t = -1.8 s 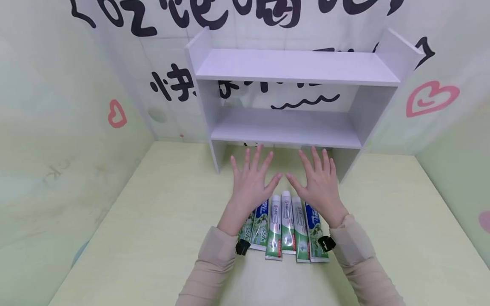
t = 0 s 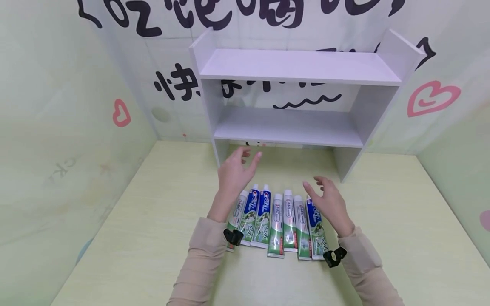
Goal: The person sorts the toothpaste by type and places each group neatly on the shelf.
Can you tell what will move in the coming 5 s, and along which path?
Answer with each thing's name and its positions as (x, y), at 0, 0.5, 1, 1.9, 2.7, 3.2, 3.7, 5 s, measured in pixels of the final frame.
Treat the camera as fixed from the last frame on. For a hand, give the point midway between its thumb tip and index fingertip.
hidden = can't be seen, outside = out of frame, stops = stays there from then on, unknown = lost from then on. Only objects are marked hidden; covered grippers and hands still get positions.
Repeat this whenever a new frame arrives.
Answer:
blue and green Crest toothpaste tube: (316, 226) (316, 226) (316, 226) (316, 226) (317, 230) (316, 231) (316, 231) (327, 195)
left hand: (247, 152) (237, 145) (224, 140) (211, 131) stops
right hand: (300, 180) (306, 191) (308, 199) (305, 208) (304, 215) (304, 221) (305, 222) (315, 185)

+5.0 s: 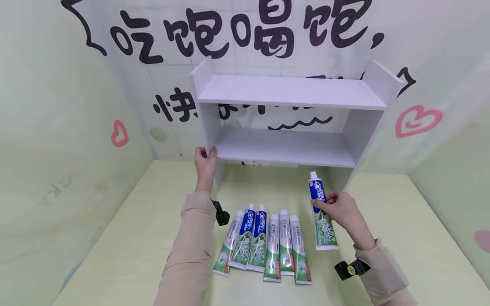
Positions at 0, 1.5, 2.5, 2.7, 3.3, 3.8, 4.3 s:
blue and green Crest toothpaste tube: (322, 212) (346, 153) (350, 103) (348, 96) (343, 87) stops
right hand: (310, 202) (335, 142) (337, 97) (336, 92) (333, 82) stops

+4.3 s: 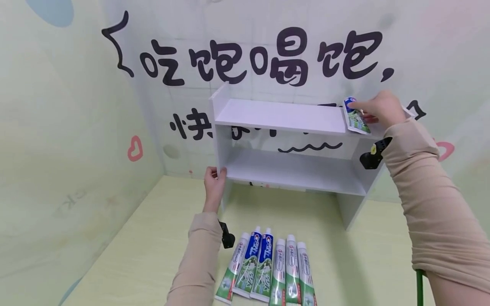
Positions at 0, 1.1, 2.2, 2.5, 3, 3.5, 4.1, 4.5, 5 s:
right hand: (346, 111) (343, 134) (316, 195) (310, 213) (304, 232) (302, 252) (297, 262) (297, 266) (298, 267)

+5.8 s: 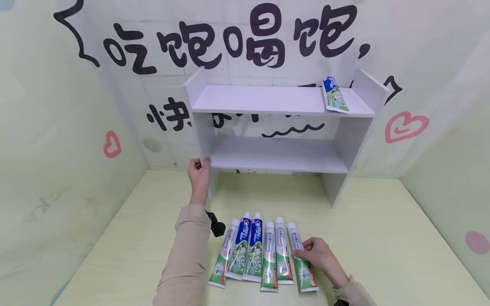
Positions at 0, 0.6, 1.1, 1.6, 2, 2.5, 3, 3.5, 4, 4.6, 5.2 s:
white and green toothpaste tube: (300, 257) (303, 251) (308, 238) (311, 228) (313, 221) (315, 208) (316, 197) (317, 182) (318, 171) (319, 163) (319, 159)
right hand: (290, 250) (293, 245) (297, 232) (300, 222) (302, 215) (304, 202) (305, 191) (306, 178) (308, 167) (309, 157) (309, 155)

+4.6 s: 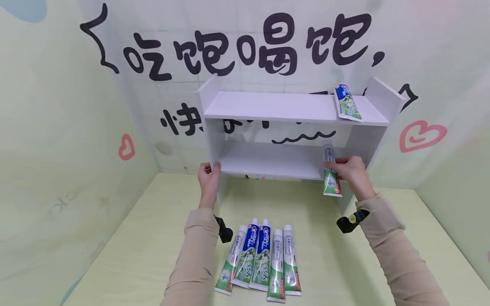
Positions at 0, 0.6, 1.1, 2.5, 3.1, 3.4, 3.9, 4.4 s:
right hand: (320, 164) (320, 161) (321, 161) (308, 163) (300, 180) (297, 198) (291, 213) (287, 233)

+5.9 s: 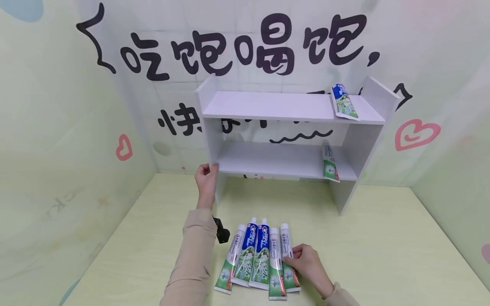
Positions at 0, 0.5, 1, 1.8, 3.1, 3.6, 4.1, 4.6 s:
white and green toothpaste tube: (289, 258) (289, 257) (289, 255) (291, 230) (292, 199) (295, 185) (295, 171) (294, 162)
right hand: (280, 256) (280, 256) (281, 253) (282, 229) (284, 198) (287, 183) (288, 170) (286, 162)

